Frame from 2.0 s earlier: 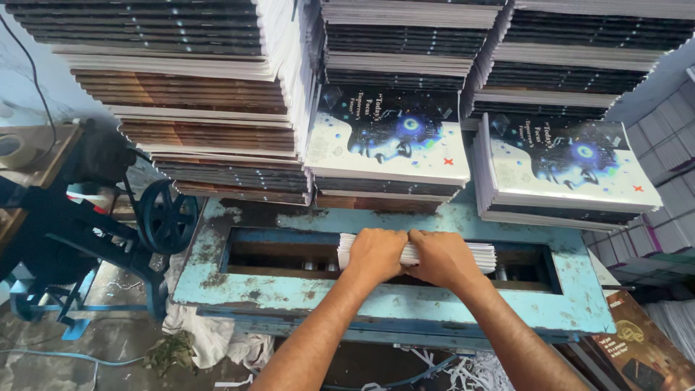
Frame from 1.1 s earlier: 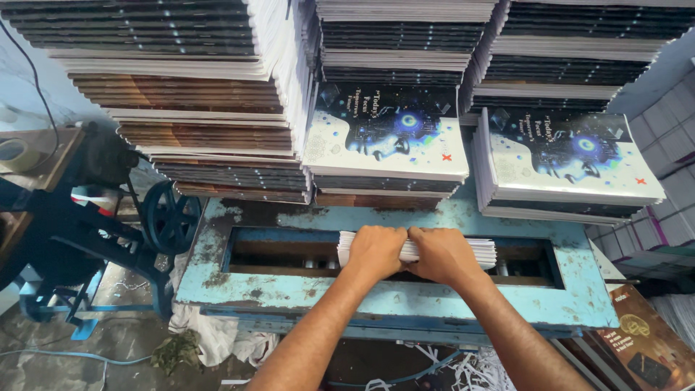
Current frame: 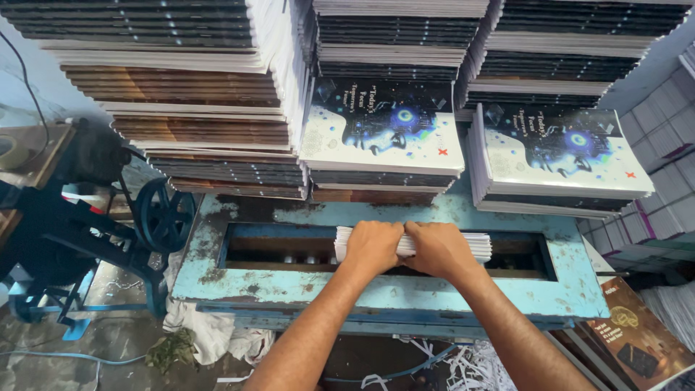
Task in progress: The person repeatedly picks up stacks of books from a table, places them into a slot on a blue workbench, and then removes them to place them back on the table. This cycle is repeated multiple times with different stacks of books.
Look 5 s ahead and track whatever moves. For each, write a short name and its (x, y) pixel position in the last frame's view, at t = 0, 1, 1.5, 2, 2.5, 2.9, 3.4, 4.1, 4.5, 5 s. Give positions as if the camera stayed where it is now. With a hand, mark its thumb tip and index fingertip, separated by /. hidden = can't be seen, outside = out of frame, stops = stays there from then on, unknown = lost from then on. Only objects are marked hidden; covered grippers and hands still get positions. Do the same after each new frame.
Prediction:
stack of blue-and-white notebooks: (413, 247) (413, 248) (413, 249) (413, 248) (413, 248) (413, 248) (412, 247) (411, 247) (411, 245) (408, 227)
left hand: (402, 258)/(394, 238) (401, 260)/(393, 239) (403, 260)/(393, 239) (403, 261)/(394, 239) (403, 260)/(393, 239) (403, 261)/(393, 239) (400, 260)/(393, 239) (403, 263)/(409, 219) (404, 256)/(400, 237) (410, 243)/(390, 221)
right hand: (401, 260)/(412, 235) (401, 262)/(412, 237) (400, 262)/(413, 238) (402, 262)/(413, 238) (402, 262)/(413, 238) (402, 262)/(414, 239) (413, 264)/(414, 236) (417, 261)/(422, 235) (424, 254)/(430, 204) (521, 251)/(555, 213)

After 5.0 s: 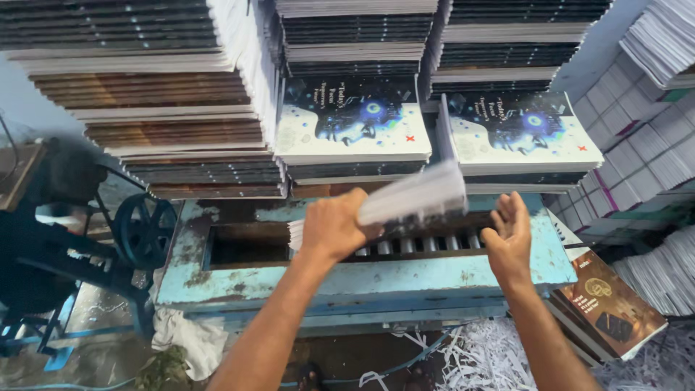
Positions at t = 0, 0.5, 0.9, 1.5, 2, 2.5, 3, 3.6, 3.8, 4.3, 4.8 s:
stack of blue-and-white notebooks: (378, 212) (364, 175) (352, 190) (422, 181) (517, 113) (532, 114) (526, 110) (519, 115) stops
left hand: (382, 227)/(361, 209) (331, 200)/(334, 179) (316, 218)/(332, 199) (386, 184)/(386, 168) (379, 96)/(378, 98) (330, 125)/(332, 125) (326, 141)/(324, 137) (325, 171)/(331, 126) (324, 161)/(330, 135) (327, 153)/(331, 140) (328, 153)/(333, 137)
right hand: (487, 226)/(514, 189) (414, 221)/(413, 206) (381, 244)/(384, 218) (452, 213)/(449, 183) (538, 146)/(528, 131) (525, 125)/(524, 126) (522, 120)/(516, 127) (521, 102)/(523, 132) (446, 115)/(446, 127) (429, 115)/(427, 134) (414, 127)/(423, 134)

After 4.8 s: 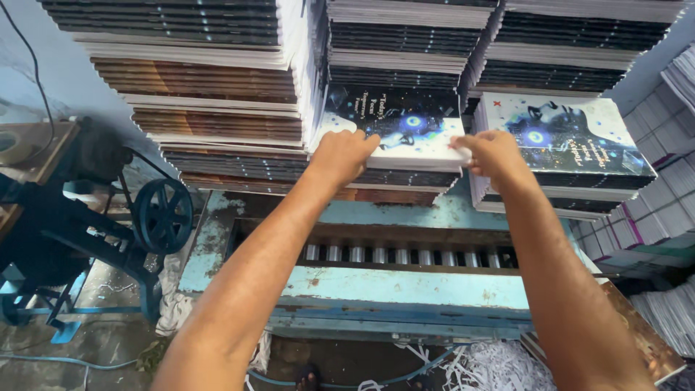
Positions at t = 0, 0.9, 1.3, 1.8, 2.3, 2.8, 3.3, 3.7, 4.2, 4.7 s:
stack of blue-and-white notebooks: (393, 128) (397, 143) (402, 148) (403, 161) (424, 184) (469, 238) (460, 255) (421, 242) (410, 238) (403, 237)
left hand: (362, 158)/(370, 143) (370, 168)/(385, 149) (375, 172)/(387, 159) (367, 174)/(379, 153) (386, 190)/(394, 180) (424, 240)/(434, 232) (416, 263)/(426, 245) (393, 248)/(398, 235) (387, 262)/(388, 209) (376, 265)/(385, 210)
right hand: (454, 140)/(462, 148) (466, 172)/(464, 175) (470, 177)/(463, 183) (454, 192)/(444, 197) (484, 220)/(464, 220) (565, 223)/(534, 248) (536, 229)/(508, 270) (487, 227)/(467, 272) (484, 253)/(488, 215) (452, 241)/(451, 215)

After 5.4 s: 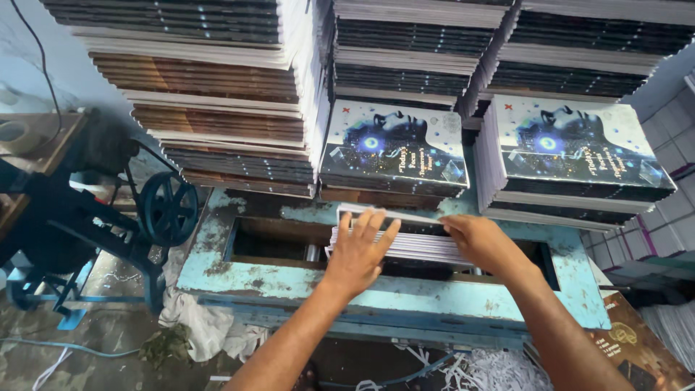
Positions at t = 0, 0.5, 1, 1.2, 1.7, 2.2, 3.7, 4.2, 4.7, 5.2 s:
stack of blue-and-white notebooks: (404, 240) (406, 245) (412, 244) (407, 246) (405, 243) (404, 246) (434, 249) (455, 252) (464, 246) (457, 247)
left hand: (378, 260)/(397, 220) (380, 260)/(386, 247) (387, 261)/(387, 248) (384, 260)/(384, 248) (384, 252)/(391, 218) (382, 260)/(383, 234) (406, 258)/(408, 244) (432, 256)/(433, 246) (406, 259)/(392, 208) (408, 261)/(396, 217)
right hand: (451, 231)/(444, 219) (442, 233)/(426, 225) (441, 228)/(427, 218) (439, 232)/(432, 228) (436, 228)/(420, 223) (435, 280)/(424, 222) (457, 271)/(451, 237) (482, 273)/(476, 236) (516, 266)/(528, 225) (519, 277)/(510, 230)

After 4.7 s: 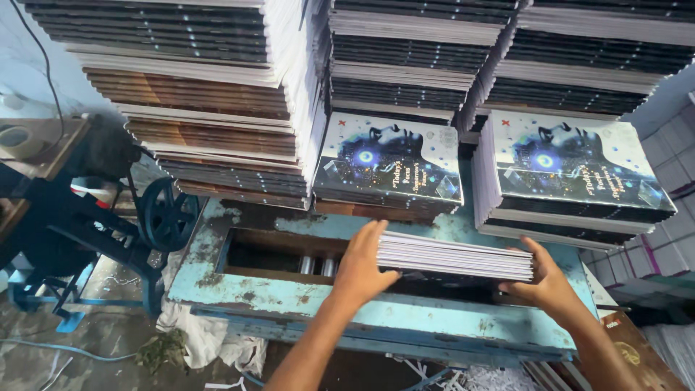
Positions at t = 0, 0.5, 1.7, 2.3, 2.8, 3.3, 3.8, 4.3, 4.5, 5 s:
stack of blue-and-white notebooks: (455, 261) (449, 261) (454, 262) (400, 259) (342, 257) (366, 260) (413, 261) (424, 263) stops
left hand: (396, 272)/(382, 221) (398, 275)/(388, 229) (429, 274)/(431, 241) (381, 273)/(377, 252) (325, 271)/(331, 239) (347, 268)/(344, 254) (390, 269)/(392, 257) (399, 269)/(402, 255) (409, 284)/(412, 241) (414, 282)/(411, 253)
right hand: (508, 282)/(521, 240) (511, 294)/(504, 245) (494, 291)/(504, 258) (441, 283)/(441, 253) (383, 278)/(382, 251) (409, 281)/(408, 254) (456, 286)/(455, 257) (463, 285)/(464, 258) stops

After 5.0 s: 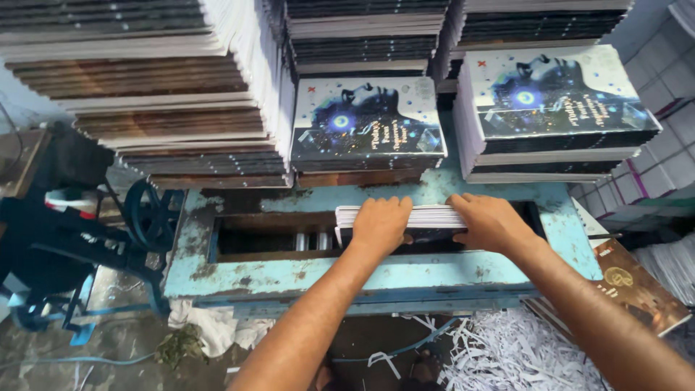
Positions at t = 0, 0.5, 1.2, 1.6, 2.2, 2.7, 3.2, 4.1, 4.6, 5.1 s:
left hand: (409, 241)/(402, 213) (410, 240)/(403, 213) (411, 234)/(404, 207) (411, 232)/(405, 206) (411, 233)/(404, 208) (410, 230)/(404, 206) (409, 230)/(404, 207) (401, 228)/(400, 205) (403, 238)/(400, 193) (386, 239)/(373, 210)
right hand: (457, 239)/(454, 208) (453, 238)/(468, 197) (417, 323)/(408, 323) (413, 316)/(410, 312) (412, 312)/(410, 308) (406, 325)/(398, 319) (426, 294)/(417, 294) (407, 235)/(411, 198) (411, 238)/(414, 206) (413, 236)/(415, 205)

